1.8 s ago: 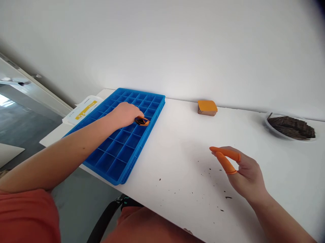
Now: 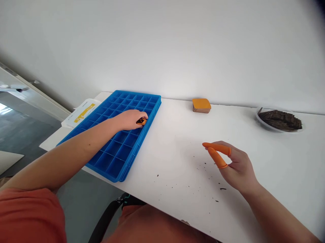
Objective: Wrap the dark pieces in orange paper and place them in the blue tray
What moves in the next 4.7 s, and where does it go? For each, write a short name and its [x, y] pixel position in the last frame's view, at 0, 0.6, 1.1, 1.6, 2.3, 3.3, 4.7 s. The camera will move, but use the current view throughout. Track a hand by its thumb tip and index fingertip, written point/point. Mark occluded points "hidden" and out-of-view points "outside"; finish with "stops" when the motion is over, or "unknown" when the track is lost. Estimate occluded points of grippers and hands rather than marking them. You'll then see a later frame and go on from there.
filled orange paper packet: [141, 121] [139, 118] [138, 117] [140, 118] [142, 114] [142, 115] [142, 124]
left hand: [142, 126]/[145, 121] [143, 122]/[145, 116] [135, 116]/[136, 116] [136, 121]/[139, 119] [136, 117]/[136, 118] [137, 122]/[137, 122] [140, 129]/[142, 127]

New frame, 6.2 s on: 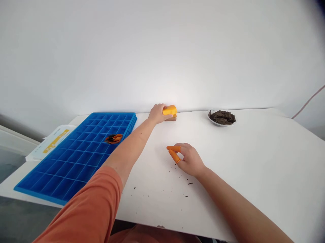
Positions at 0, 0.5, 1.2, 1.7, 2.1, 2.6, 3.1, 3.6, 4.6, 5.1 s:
orange paper pouch: [170, 110] [173, 112] [178, 120] [186, 112] [179, 118] [173, 123] [173, 120] [172, 125] [179, 130] [180, 133]
left hand: [172, 116]/[167, 107] [177, 124]/[168, 103] [181, 135]/[179, 110] [173, 129]/[165, 97] [168, 120]/[174, 114] [169, 132]/[179, 105] [182, 141]/[180, 108] [180, 141]/[180, 118] [186, 147]/[188, 126] [185, 148]/[189, 132]
right hand: [171, 150]/[167, 150] [188, 132]/[186, 130] [207, 123]/[197, 119] [197, 120]/[195, 127] [189, 122]/[186, 129] [179, 128]/[176, 133] [184, 132]/[190, 117] [181, 137]/[179, 123] [183, 141]/[185, 128] [186, 142]/[184, 134]

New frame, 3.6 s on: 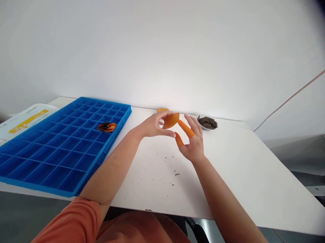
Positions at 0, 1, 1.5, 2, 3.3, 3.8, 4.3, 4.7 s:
orange paper pouch: [171, 121] [176, 127] [177, 129] [176, 129] [177, 131] [177, 131] [175, 133] [174, 134]
left hand: [177, 136]/[178, 116] [181, 141]/[184, 125] [182, 141]/[184, 130] [182, 141]/[184, 130] [185, 141]/[183, 134] [189, 138]/[182, 136] unknown
right hand: [176, 133]/[179, 119] [177, 137]/[184, 125] [180, 138]/[182, 130] [180, 139]/[181, 132] [178, 137]/[189, 124] [175, 138]/[183, 124] [177, 138]/[184, 127] [178, 138]/[180, 129]

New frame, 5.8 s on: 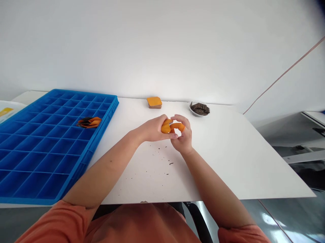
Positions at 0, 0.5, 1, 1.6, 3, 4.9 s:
orange paper pouch: [167, 126] [167, 127] [165, 126] [164, 126] [165, 124] [156, 124]
left hand: [176, 138]/[165, 128] [175, 143]/[177, 122] [169, 140]/[175, 118] [165, 133]/[174, 122] [173, 130]/[173, 123] [164, 129]/[164, 120]
right hand: [172, 128]/[170, 129] [173, 127]/[171, 128] [174, 127]/[171, 128] [172, 127]/[170, 128] [170, 129]/[168, 124] [174, 126]/[170, 121]

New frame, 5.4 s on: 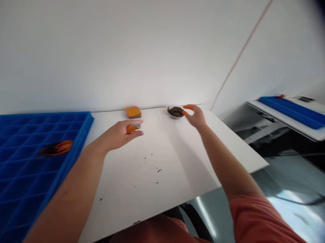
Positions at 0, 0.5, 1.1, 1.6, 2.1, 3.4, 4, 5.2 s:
orange paper pouch: [133, 128] [130, 125] [129, 125] [128, 124] [127, 124] [131, 127] [130, 128] [130, 130]
flat dark piece: hidden hidden hidden hidden hidden [142, 122] [139, 122] [134, 126]
left hand: [144, 132]/[141, 122] [140, 130]/[139, 119] [138, 128]/[136, 118] [137, 128]/[136, 117] [137, 128]/[136, 116] [143, 132]/[140, 117] [142, 133]/[139, 116] [143, 137]/[143, 127]
right hand: [183, 112]/[182, 108] [184, 110]/[184, 109] [176, 108]/[175, 108] [176, 112]/[175, 110] [180, 109]/[180, 110] [152, 121]/[147, 120] [147, 120]/[142, 120] [141, 125]/[131, 123]

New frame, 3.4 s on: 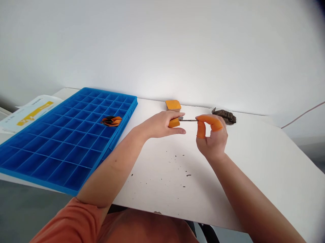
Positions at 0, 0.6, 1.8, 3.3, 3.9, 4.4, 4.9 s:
orange paper pouch: [175, 122] [173, 123] [174, 125] [172, 124] [173, 126] [174, 129] [175, 124]
flat dark piece: [188, 120] [186, 119] [181, 123] [178, 120] hidden hidden hidden
left hand: [188, 132]/[185, 114] [186, 133]/[184, 113] [188, 138]/[187, 127] [187, 137]/[186, 123] [185, 137]/[185, 128] [176, 139]/[183, 132] [184, 128]/[188, 123]
right hand: [201, 123]/[196, 120] [196, 120]/[190, 119] [188, 124]/[182, 119] [188, 128]/[179, 122] [185, 131]/[175, 126] [180, 129]/[179, 123] [185, 124]/[183, 122]

